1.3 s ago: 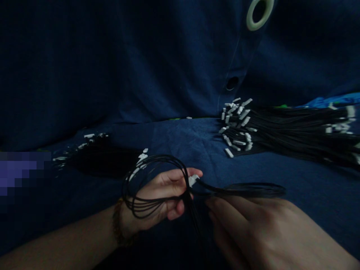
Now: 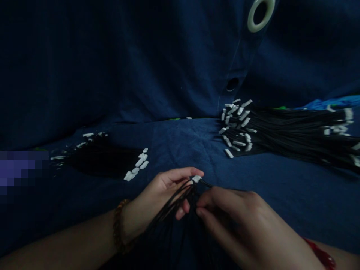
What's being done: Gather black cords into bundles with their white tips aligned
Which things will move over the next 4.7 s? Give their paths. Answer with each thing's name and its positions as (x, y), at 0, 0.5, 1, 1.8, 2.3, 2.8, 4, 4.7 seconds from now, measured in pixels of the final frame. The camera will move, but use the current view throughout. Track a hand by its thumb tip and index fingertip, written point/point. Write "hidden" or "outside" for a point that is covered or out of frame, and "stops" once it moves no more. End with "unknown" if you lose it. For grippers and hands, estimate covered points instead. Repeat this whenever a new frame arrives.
looped black cord bundle with white connector: (190, 197) (193, 196) (192, 195) (195, 209) (195, 197) (194, 191) (191, 190) (204, 202)
left hand: (196, 182)/(203, 174) (196, 182)/(201, 172) (192, 179)/(196, 168) (195, 185)/(202, 175) (197, 186)/(201, 177) (194, 178)/(197, 174) (194, 179)/(197, 175) (199, 183)/(205, 182)
right hand: (206, 212)/(198, 218) (201, 205)/(197, 215) (198, 218)/(198, 230) (198, 205)/(189, 215) (220, 206)/(210, 213) unknown

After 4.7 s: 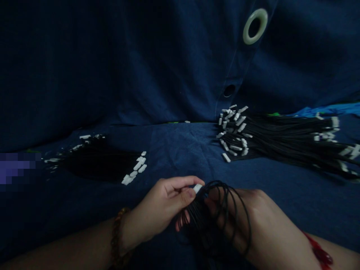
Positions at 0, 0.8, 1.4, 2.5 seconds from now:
looped black cord bundle with white connector: (204, 206) (202, 199) (202, 196) (187, 188)
left hand: (198, 188)/(204, 186) (197, 185)/(202, 181) (198, 183)/(202, 180) (190, 181)/(195, 175)
right hand: (214, 203)/(209, 213) (218, 228)/(218, 248) (223, 211)/(205, 201) (216, 208)/(226, 229)

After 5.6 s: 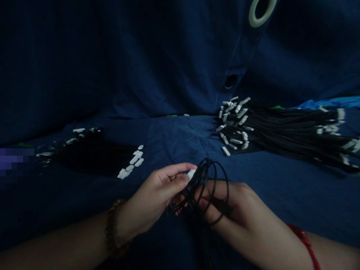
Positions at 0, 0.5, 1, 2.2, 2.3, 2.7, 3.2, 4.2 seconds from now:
looped black cord bundle with white connector: (198, 191) (203, 197) (197, 186) (201, 186) (190, 182) (183, 183) (181, 185) (200, 202)
right hand: (200, 204)/(192, 212) (194, 201)/(184, 211) (207, 195)/(197, 194) (259, 129)/(262, 144) (227, 177)/(238, 192) (216, 199)/(225, 215) (219, 201)/(228, 218) (211, 198)/(212, 204)

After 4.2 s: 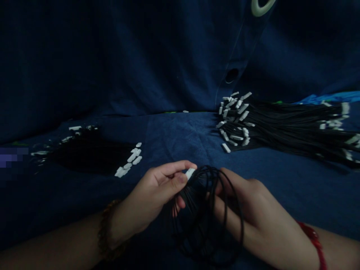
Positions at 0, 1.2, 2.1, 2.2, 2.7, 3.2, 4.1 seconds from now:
looped black cord bundle with white connector: (200, 201) (198, 194) (199, 182) (199, 182) (184, 179) (184, 184) (195, 198)
left hand: (191, 175)/(197, 170) (191, 173)/(198, 169) (190, 171)/(195, 165) (190, 171)/(194, 164) (187, 170)/(191, 164) (189, 175)/(193, 167) (192, 174)/(198, 170)
right hand: (211, 197)/(212, 202) (236, 240)/(233, 263) (237, 142)/(235, 138) (257, 117)/(255, 119) (210, 166)/(209, 175) (208, 195)/(215, 209) (209, 194)/(214, 212)

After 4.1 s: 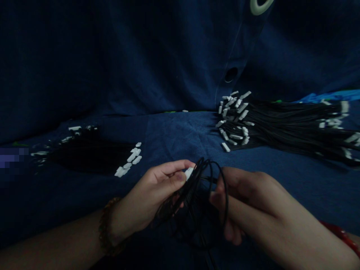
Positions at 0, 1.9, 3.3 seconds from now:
looped black cord bundle with white connector: (195, 197) (203, 191) (204, 203)
right hand: (208, 193)/(214, 211) (224, 234)/(218, 252) (200, 205)/(196, 216)

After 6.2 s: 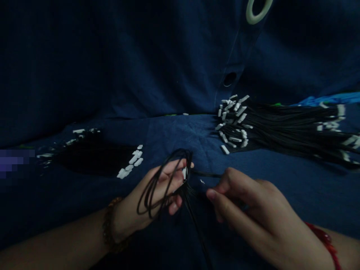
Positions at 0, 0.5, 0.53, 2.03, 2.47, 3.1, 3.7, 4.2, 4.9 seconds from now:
looped black cord bundle with white connector: (181, 186) (192, 198) (192, 198) (200, 192) (204, 195) (204, 184) (182, 188) (195, 197) (198, 202)
left hand: (188, 175)/(191, 167) (196, 180)/(199, 175) (196, 180)/(200, 175) (188, 171)/(194, 168) (192, 174)/(194, 166) (192, 171)/(193, 166) (191, 178)/(191, 168) unknown
right hand: (211, 198)/(217, 210) (210, 199)/(217, 209) (210, 199)/(216, 209) (223, 225)/(215, 235) (199, 201)/(197, 208) (279, 107)/(265, 111) (215, 194)/(220, 206) (215, 194)/(222, 209) (216, 196)/(222, 213)

